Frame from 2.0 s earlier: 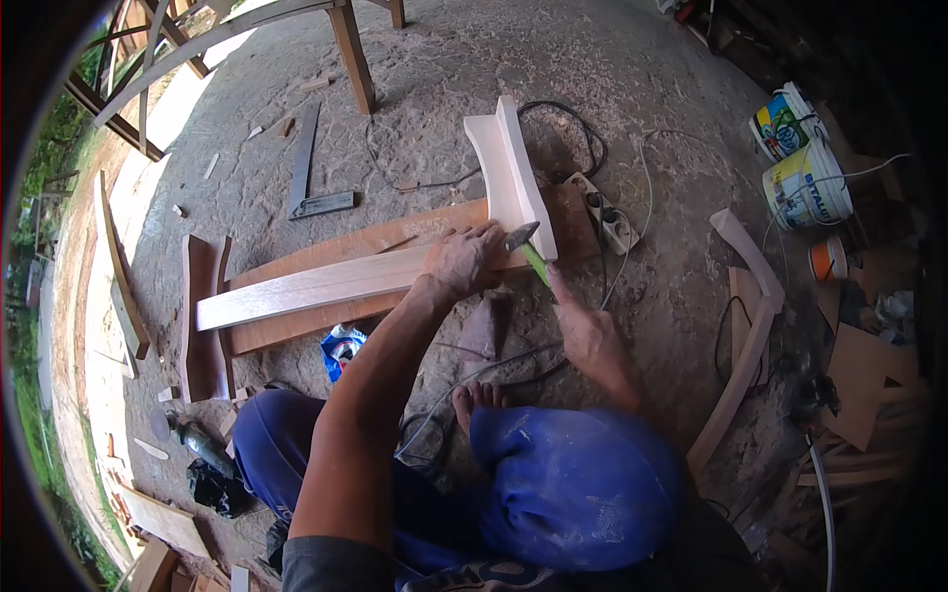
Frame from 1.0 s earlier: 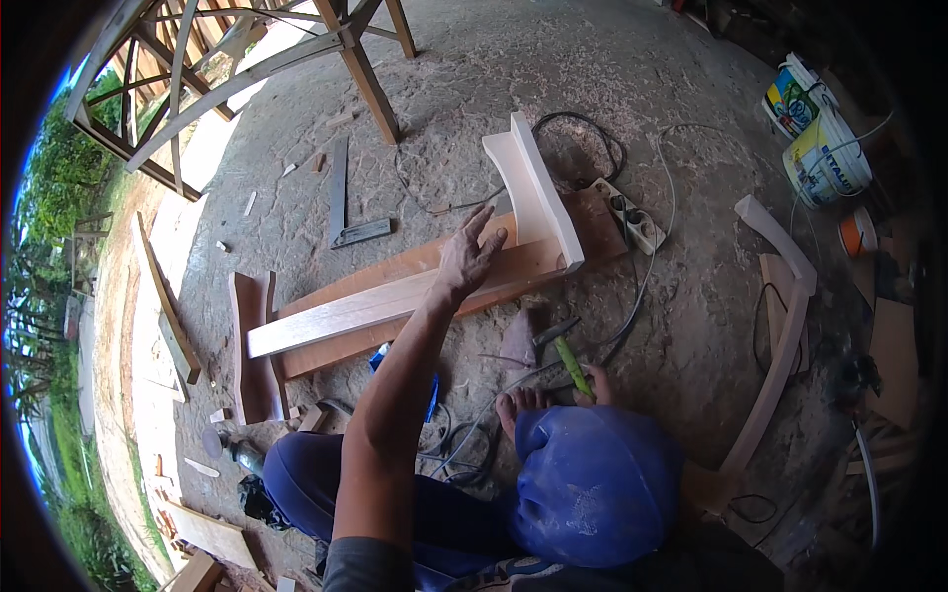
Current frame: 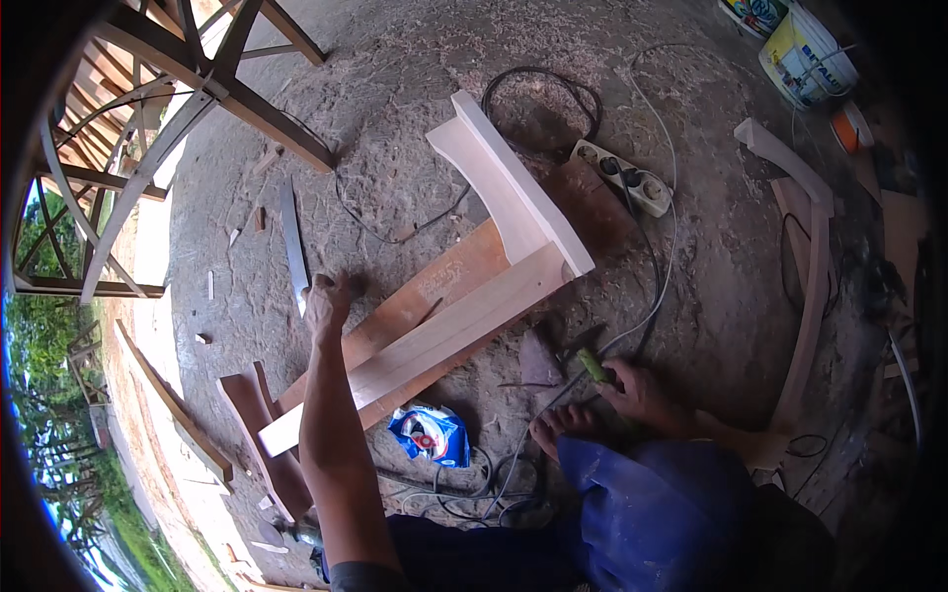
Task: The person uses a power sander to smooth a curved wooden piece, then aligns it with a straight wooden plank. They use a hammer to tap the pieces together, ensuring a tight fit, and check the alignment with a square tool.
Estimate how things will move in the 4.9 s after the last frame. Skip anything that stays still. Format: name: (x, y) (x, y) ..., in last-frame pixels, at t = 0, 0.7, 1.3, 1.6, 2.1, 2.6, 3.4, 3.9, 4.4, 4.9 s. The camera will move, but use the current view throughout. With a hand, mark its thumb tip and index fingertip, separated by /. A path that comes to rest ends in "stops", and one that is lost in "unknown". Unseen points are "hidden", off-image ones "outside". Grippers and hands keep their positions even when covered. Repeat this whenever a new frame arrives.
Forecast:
hammer with green handle: (591, 364) (567, 358) (583, 362) (576, 362) (581, 362) (582, 362) (598, 353) (544, 145) (504, 131) (511, 123)
metal try square: (296, 263) (291, 289) (260, 262) (277, 277) (447, 189) (477, 188) (477, 180) (472, 175) stops
left hand: (338, 287)/(320, 291) (294, 329)/(295, 330) (247, 298)/(257, 294) (273, 254)/(278, 246) (483, 264)/(462, 237) (495, 258)/(480, 230) (502, 252)/(486, 229) stops
right hand: (596, 387)/(602, 364) (582, 381)/(589, 358) (590, 383)/(597, 361) (583, 381)/(590, 359) (590, 384)/(597, 361) (588, 383)/(597, 360) (609, 375)/(613, 361) (560, 160)/(552, 150) (517, 137)/(512, 125) (521, 134)/(518, 122)

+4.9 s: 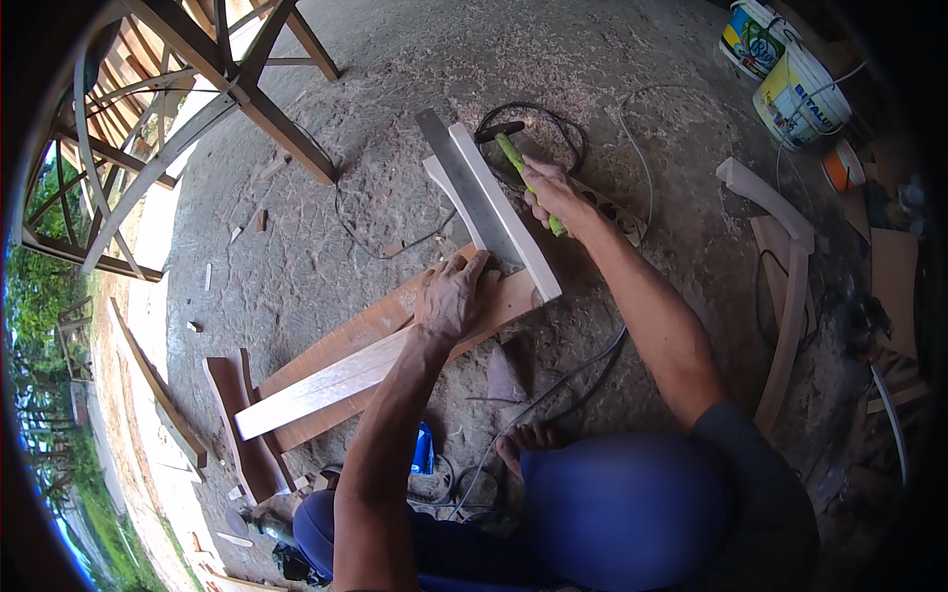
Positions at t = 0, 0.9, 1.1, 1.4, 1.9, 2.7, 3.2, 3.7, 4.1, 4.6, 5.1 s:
hammer with green handle: (515, 158) (513, 166) (512, 164) (515, 170) (529, 195) (569, 241) (579, 255) (579, 255) (579, 255) (579, 255) (590, 251)
metal try square: (471, 195) (472, 200) (471, 199) (472, 202) (470, 205) (467, 208) (473, 204) (472, 205) (471, 206) (421, 204) (389, 232)
left hand: (492, 277)/(483, 253) (493, 277)/(481, 253) (493, 276)/(482, 255) (491, 276)/(479, 254) (487, 275)/(476, 253) (482, 272)/(473, 254) (491, 272)/(480, 252) (490, 272)/(479, 253) (490, 275)/(479, 256) (437, 261)/(429, 253) (382, 273)/(379, 267)
right hand: (521, 169)/(521, 158) (521, 174)/(521, 160) (519, 173)/(520, 161) (522, 180)/(523, 167) (542, 217)/(541, 201) (576, 309)/(585, 268) (496, 351)/(535, 302) (472, 390)/(471, 347) (497, 387)/(500, 348) (517, 384)/(521, 347) (603, 294)/(604, 260)

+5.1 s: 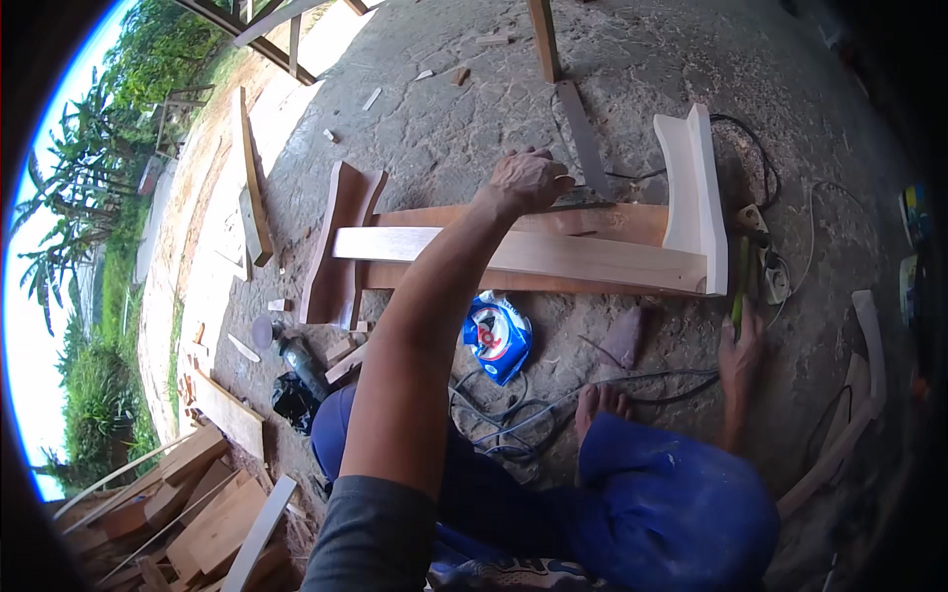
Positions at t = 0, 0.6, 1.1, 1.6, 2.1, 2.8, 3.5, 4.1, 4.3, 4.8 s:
hammer with green handle: (742, 278) (745, 295) (771, 275) (752, 293) (748, 306) (755, 308) (733, 316) (708, 281) (699, 274) (713, 263)
left hand: (567, 183)/(563, 178) (236, 389)/(242, 390) (305, 416)/(302, 409) (327, 387)/(317, 389) (325, 348)/(316, 348) (227, 267)/(230, 256) (660, 245)/(659, 239) (662, 255)/(662, 242) stops
right hand: (730, 322)/(746, 295) (732, 285)/(755, 262) (748, 300)/(779, 281) (717, 322)/(751, 297) (712, 330)/(740, 307) (716, 338)/(743, 308) (709, 365)/(731, 331) (699, 341)/(723, 295) (696, 337)/(715, 288) (702, 339)/(730, 288)

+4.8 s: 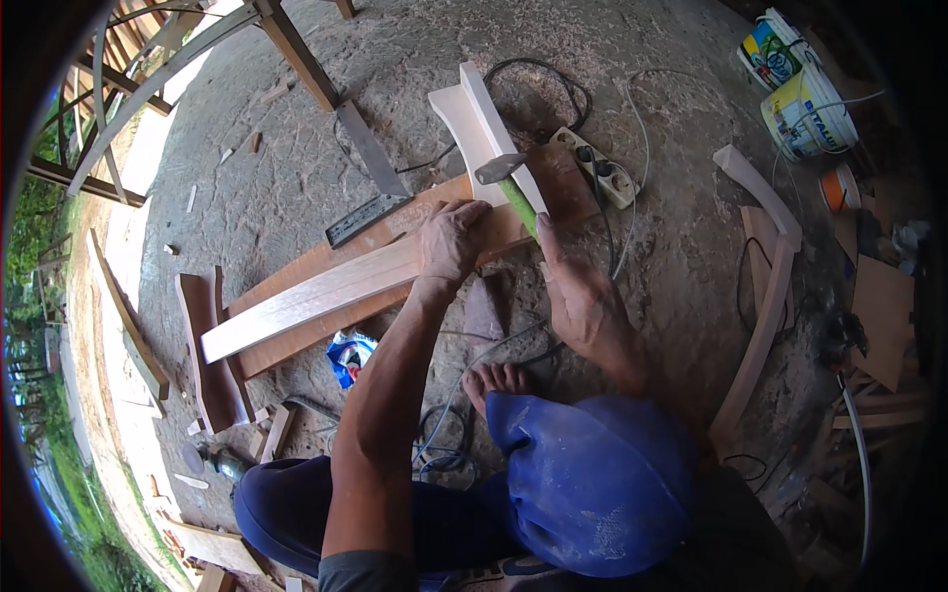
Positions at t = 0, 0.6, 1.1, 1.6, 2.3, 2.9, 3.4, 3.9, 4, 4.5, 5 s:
hammer with green handle: (518, 203) (606, 173) (779, 274) (518, 220) (525, 224) (533, 134) (550, 138) (553, 137) (550, 136) (540, 119) (530, 106)
metal try square: (379, 169) (379, 169) (379, 169) (379, 169) (379, 169) (378, 173) (461, 142) (477, 140) stops
left hand: (483, 224)/(482, 206) (453, 209)/(436, 236) (453, 214)/(443, 228) (448, 213)/(439, 225) (456, 220)/(444, 237) (386, 224)/(358, 211) (471, 209)/(457, 189) (493, 211)/(475, 186) stops
right hand: (548, 278)/(548, 217) (588, 267)/(611, 196) (630, 281)/(684, 212) (552, 280)/(540, 230) (558, 285)/(551, 232) (517, 169)/(524, 162) (528, 162)/(536, 153) (530, 162)/(541, 152) (528, 162)/(540, 152) (542, 126)/(540, 137) (530, 105)/(523, 108)

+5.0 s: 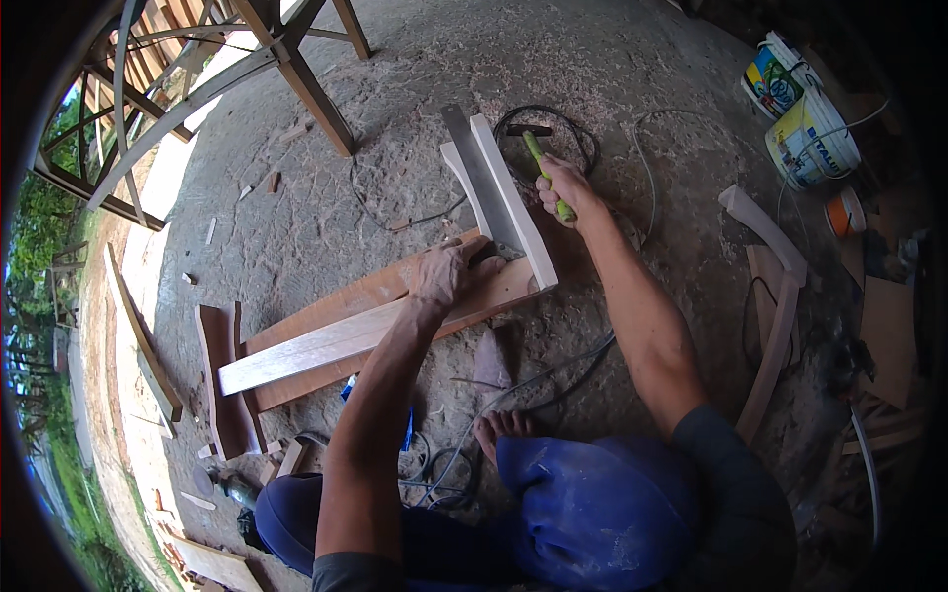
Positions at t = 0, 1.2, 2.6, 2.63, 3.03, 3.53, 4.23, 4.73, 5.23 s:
hammer with green handle: (538, 157) (541, 168) (550, 171) (558, 172) (551, 177) (554, 177) (555, 176) (552, 177) (548, 171)
metal try square: (487, 194) (429, 214) (412, 231) stops
left hand: (500, 264)/(485, 241) (437, 256)/(420, 264) (266, 525)/(261, 519) (268, 524)/(263, 517) (271, 524)/(267, 518) (266, 524)/(262, 519) (290, 336)/(290, 336) (470, 261)/(471, 258) (502, 261)/(499, 254)
right hand: (537, 157)/(531, 159) (536, 195)/(542, 176) (533, 194)/(560, 165) (537, 196)/(564, 166) (533, 198)/(559, 171) (535, 195)/(560, 170) (537, 196)/(561, 169) (534, 195)/(556, 172) (534, 190)/(555, 164)

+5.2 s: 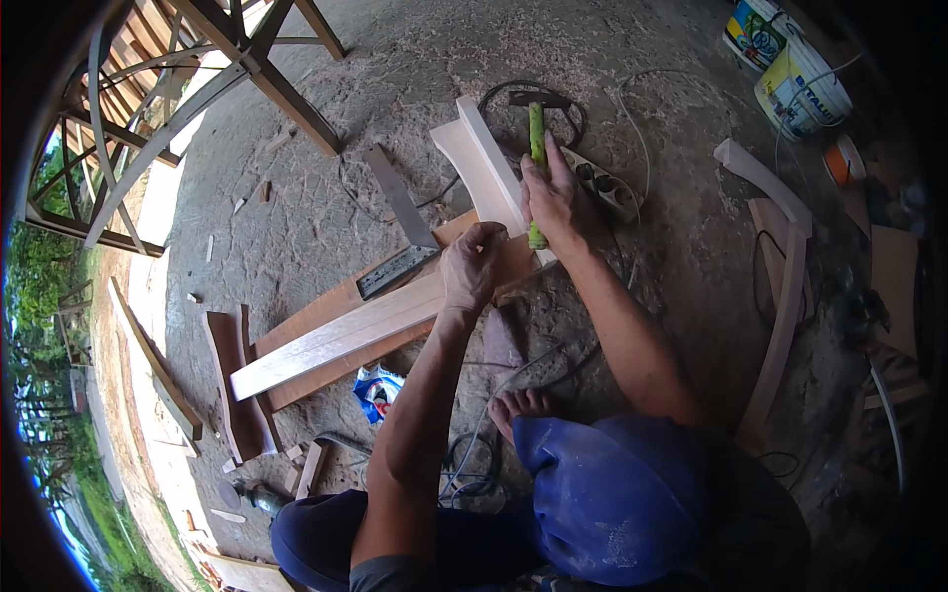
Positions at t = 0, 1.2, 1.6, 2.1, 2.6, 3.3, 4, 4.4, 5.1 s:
hammer with green handle: (536, 141) (552, 235) (556, 240) (548, 259) (563, 192) (524, 235) (522, 139) (534, 134) (522, 132)
left hand: (501, 237)/(497, 231) (517, 249)/(517, 234) (491, 238)/(488, 227) (486, 243)/(483, 232) (480, 250)/(476, 237) (480, 252)/(477, 239) (460, 250)/(454, 237) (302, 418)/(295, 416) (302, 540)/(304, 536)
right hand: (524, 161)/(543, 133) (583, 311)/(579, 255) (582, 307)/(580, 252) (572, 302)/(569, 250) (577, 299)/(579, 236) (558, 304)/(559, 254) (525, 184)/(535, 143) (527, 174)/(538, 138) (514, 172)/(523, 137)

